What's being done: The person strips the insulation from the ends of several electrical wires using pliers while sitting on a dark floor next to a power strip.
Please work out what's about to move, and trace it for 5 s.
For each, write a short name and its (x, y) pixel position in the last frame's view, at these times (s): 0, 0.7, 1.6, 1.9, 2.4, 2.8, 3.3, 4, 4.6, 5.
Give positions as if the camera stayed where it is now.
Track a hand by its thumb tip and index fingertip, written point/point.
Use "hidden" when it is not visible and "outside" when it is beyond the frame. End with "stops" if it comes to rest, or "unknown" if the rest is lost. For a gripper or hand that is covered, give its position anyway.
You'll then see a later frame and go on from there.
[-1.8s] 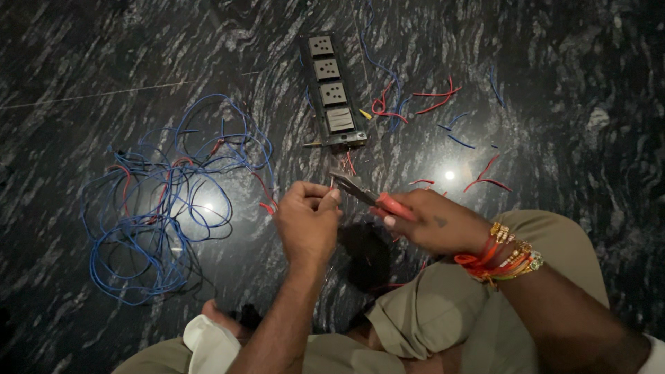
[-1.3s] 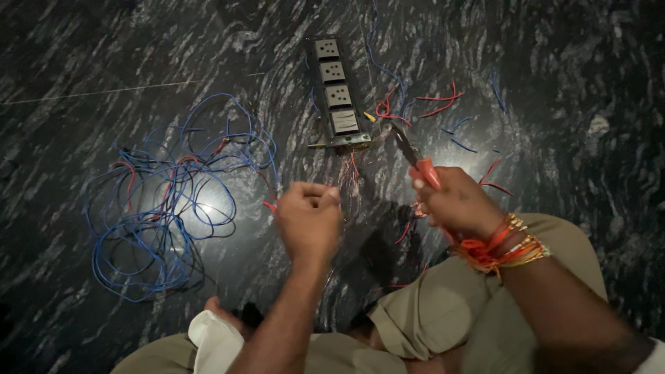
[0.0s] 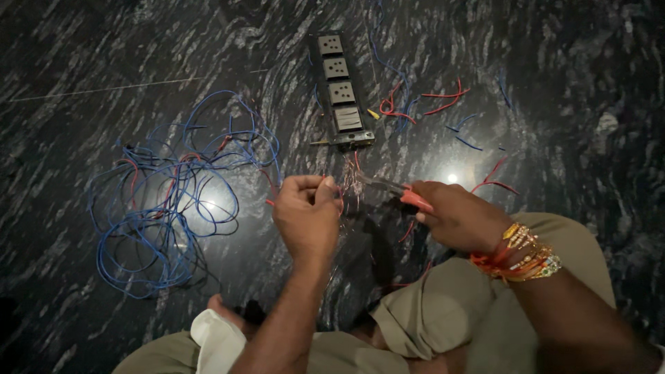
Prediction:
red-handled pliers: (405, 194) (414, 184) (403, 189) (392, 200) (421, 172) (414, 187) (395, 209) (406, 204) (403, 212) (400, 217)
short red wire: (337, 189) (331, 189) (333, 192) (340, 190) (333, 193) (298, 182) (278, 169) (331, 187) (349, 185) (356, 192)
left hand: (330, 179)/(323, 182) (319, 181)/(314, 184) (330, 193)/(319, 191) (337, 193)/(330, 190) (328, 193)/(321, 194) (294, 182)/(288, 187) (273, 169)/(270, 171) (328, 182)/(324, 186) (348, 186)/(342, 184) (357, 196)/(353, 197)
right hand: (419, 220)/(407, 192) (419, 213)/(418, 200) (408, 217)/(400, 207) (401, 225)/(390, 212) (418, 189)/(413, 185) (422, 208)/(411, 195) (413, 228)/(412, 218) (427, 224)/(402, 190) (412, 232)/(397, 206) (417, 239)/(394, 206)

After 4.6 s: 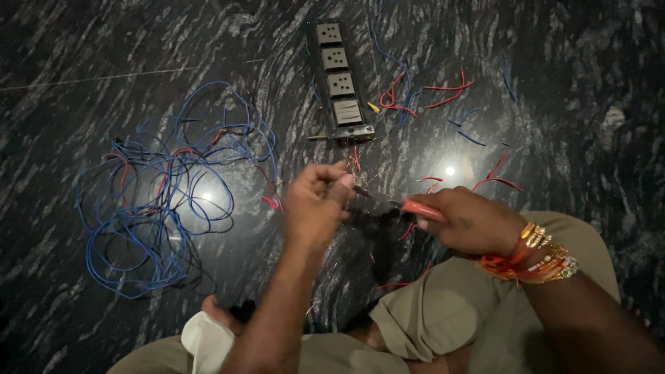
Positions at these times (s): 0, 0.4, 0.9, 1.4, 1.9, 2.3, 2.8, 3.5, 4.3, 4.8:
red-handled pliers: (405, 206) (402, 212) (404, 217) (408, 192) (434, 160) (399, 192) (396, 195) (404, 195) (394, 228) (392, 237)
short red wire: (350, 178) (358, 185) (335, 184) (359, 189) (346, 177) (345, 177) (345, 176) (298, 164) (305, 177) (353, 219)
left hand: (349, 179)/(343, 177) (358, 189)/(354, 190) (331, 181)/(325, 179) (358, 191)/(356, 193) (341, 178)/(338, 179) (343, 178)/(344, 178) (342, 176)/(343, 177) (292, 162)/(294, 162) (302, 175)/(298, 178) (356, 220)/(355, 221)
right hand: (415, 227)/(399, 200) (420, 234)/(396, 200) (423, 237)/(396, 210) (418, 219)/(401, 194) (436, 188)/(425, 179) (408, 218)/(396, 196) (400, 218)/(394, 210) (413, 215)/(405, 205) (433, 234)/(393, 213) (430, 239)/(388, 223)

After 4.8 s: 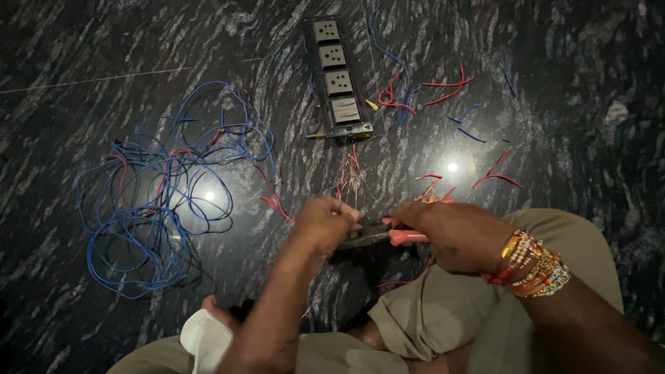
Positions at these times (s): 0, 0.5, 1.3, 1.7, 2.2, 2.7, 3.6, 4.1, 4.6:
red-handled pliers: (392, 234) (388, 244) (406, 226) (430, 170) (433, 164) (436, 157) (444, 146) stops
short red wire: (353, 216) (353, 200) (335, 199) (335, 181) (323, 160) (297, 186) (244, 236) stops
long red wire: (287, 216) (287, 216) (287, 216) (287, 216) (287, 216) (294, 220) (283, 167) (304, 158) (299, 167)
left hand: (356, 217)/(355, 218) (355, 202)/(347, 199) (333, 196)/(323, 184) (337, 188)/(324, 158) (324, 170)/(326, 172) (246, 166)/(235, 165) (271, 166)/(263, 170) (290, 138)/(295, 142) (283, 142)/(289, 147)
right hand: (430, 236)/(388, 220) (429, 253)/(381, 229) (435, 237)/(404, 225) (439, 197)/(427, 187) (433, 182)/(424, 178) (441, 176)/(431, 159) (448, 165)/(436, 156) stops

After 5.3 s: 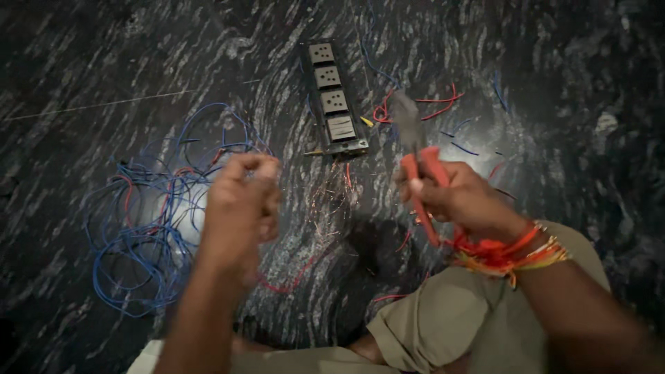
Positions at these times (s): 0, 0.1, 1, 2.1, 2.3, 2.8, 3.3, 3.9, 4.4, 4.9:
red-handled pliers: (420, 162) (401, 178) (377, 192) (369, 204) (365, 207) (367, 204) (372, 199) stops
long red wire: (268, 283) (278, 280) (326, 190) (335, 173) (337, 181) (335, 176) (333, 178) (320, 184) (322, 186) (331, 168)
left hand: (274, 164)/(274, 165) (294, 176)/(296, 178) (330, 204)/(341, 215) (327, 197)/(324, 186) (330, 193)/(325, 196) (329, 187)/(333, 197) (328, 187)/(330, 190) (327, 194)/(325, 193) (341, 199)/(334, 206) (339, 172)/(322, 150)
right hand: (416, 182)/(402, 180) (402, 202)/(388, 193) (375, 212)/(369, 219) (369, 220)/(371, 213) (366, 226)/(366, 211) (365, 221)/(372, 220) (371, 215)/(370, 212) (375, 223)/(367, 201) (371, 227)/(374, 219) (370, 220)/(381, 219)

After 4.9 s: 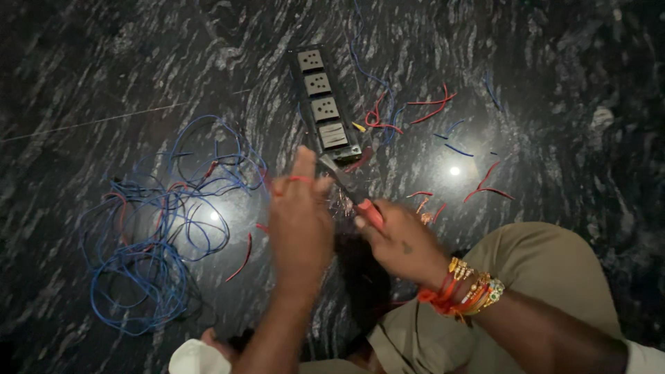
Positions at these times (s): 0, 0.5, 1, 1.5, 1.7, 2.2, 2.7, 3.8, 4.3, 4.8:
red-handled pliers: (363, 208) (368, 215) (366, 221) (460, 170) (436, 165) (389, 196) (367, 206) (364, 207) (368, 203) (388, 184)
long red wire: (310, 181) (320, 200) (317, 212) (290, 215) (292, 186) (296, 175) (304, 180) (304, 181) (304, 177) (343, 222)
left hand: (326, 179)/(309, 156) (370, 223)/(323, 221) (358, 213)/(322, 233) (331, 204)/(293, 226) (324, 189)/(301, 198) (299, 171)/(309, 168) (310, 174)/(318, 175) (309, 176)/(316, 178) (302, 171)/(313, 164) (343, 259)/(355, 287)
right hand: (361, 223)/(372, 222) (370, 237)/(369, 234) (365, 242)/(383, 263) (432, 172)/(426, 180) (434, 171)/(426, 175) (392, 218)/(394, 208) (365, 222)/(358, 223) (358, 220)/(358, 231) (360, 219)/(358, 230) (383, 194)/(374, 204)

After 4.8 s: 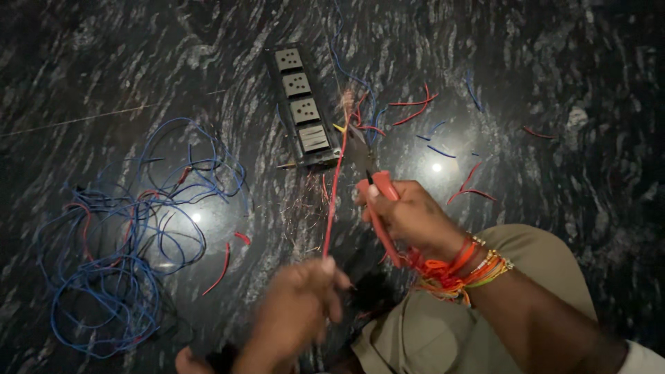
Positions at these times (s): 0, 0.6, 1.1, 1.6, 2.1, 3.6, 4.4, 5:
red-handled pliers: (374, 183) (347, 219) (352, 218) (352, 224) (411, 167) (353, 215) (372, 192) (363, 218)
long red wire: (329, 223) (295, 220) (298, 221) (302, 224) (295, 234) (300, 228) (315, 238) (247, 231)
left hand: (331, 261)/(343, 289) (307, 217)/(295, 206) (304, 206)/(305, 210) (306, 214)/(304, 221) (293, 214)/(296, 218) (304, 221)/(306, 226) (322, 236)/(320, 240) (220, 204)/(224, 206)
right hand: (369, 193)/(360, 203) (345, 231)/(341, 243) (350, 234)/(345, 241) (350, 239)/(346, 245) (407, 173)/(398, 176) (349, 236)/(345, 235) (365, 195)/(361, 213) (366, 230)/(363, 239)

